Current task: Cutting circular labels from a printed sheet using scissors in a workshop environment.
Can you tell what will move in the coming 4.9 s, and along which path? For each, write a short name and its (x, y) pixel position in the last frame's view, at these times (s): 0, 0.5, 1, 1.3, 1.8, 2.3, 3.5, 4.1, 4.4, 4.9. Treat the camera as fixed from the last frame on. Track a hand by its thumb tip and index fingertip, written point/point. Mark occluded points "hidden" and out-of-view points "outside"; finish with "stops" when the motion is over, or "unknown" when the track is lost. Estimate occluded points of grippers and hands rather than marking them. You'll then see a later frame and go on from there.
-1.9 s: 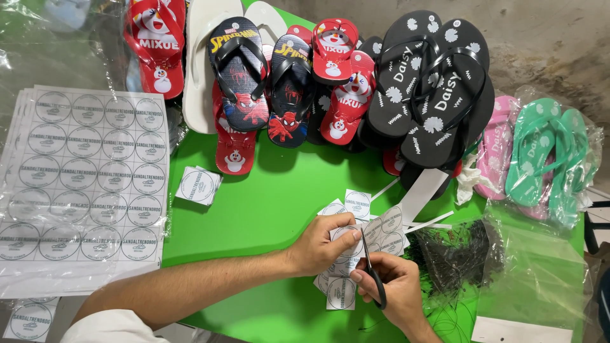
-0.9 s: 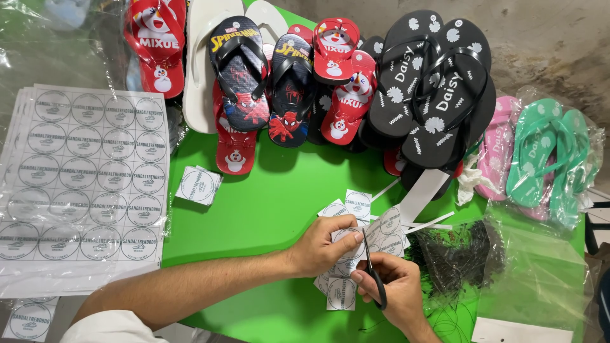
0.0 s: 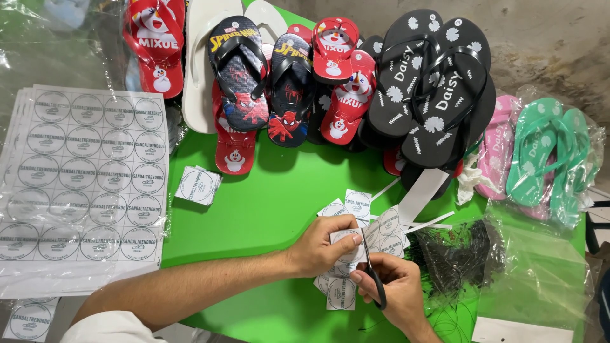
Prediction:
black-handled scissors: (370, 267) (369, 267) (383, 265) (387, 263) (397, 260) (403, 259) (372, 267) stops
printed sheet with four round labels: (383, 234) (382, 234) (381, 237) (383, 236) (385, 239) (381, 228) (347, 194) (352, 203) stops
narrow strip of round labels: (349, 247) (348, 249) (349, 254) (349, 258) (345, 268) hidden hidden hidden hidden hidden
left hand: (359, 236)/(350, 244) (358, 234)/(351, 245) (356, 234)/(351, 237) (356, 238)/(368, 237) (359, 237)/(370, 227) (354, 220)/(350, 216) (355, 226)/(351, 227) (355, 231)/(351, 234) (356, 232)/(346, 237) (353, 232)/(349, 232)
right hand: (352, 274)/(355, 270) (351, 274)/(355, 269) (362, 271)/(365, 262) (369, 266)/(371, 259) (377, 261)/(381, 255) (383, 260)/(387, 252) (354, 271)/(356, 269) (351, 273)/(355, 272) stops

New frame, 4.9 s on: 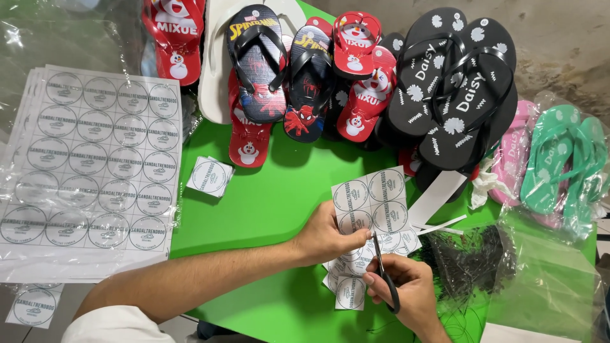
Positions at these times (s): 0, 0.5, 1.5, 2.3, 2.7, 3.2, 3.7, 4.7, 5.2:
left hand: (369, 232)/(365, 231) (368, 231)/(362, 230) (372, 229)/(375, 217) (375, 230)/(381, 214) (375, 232)/(379, 219) (375, 232)/(380, 218) (374, 235)/(379, 224) stops

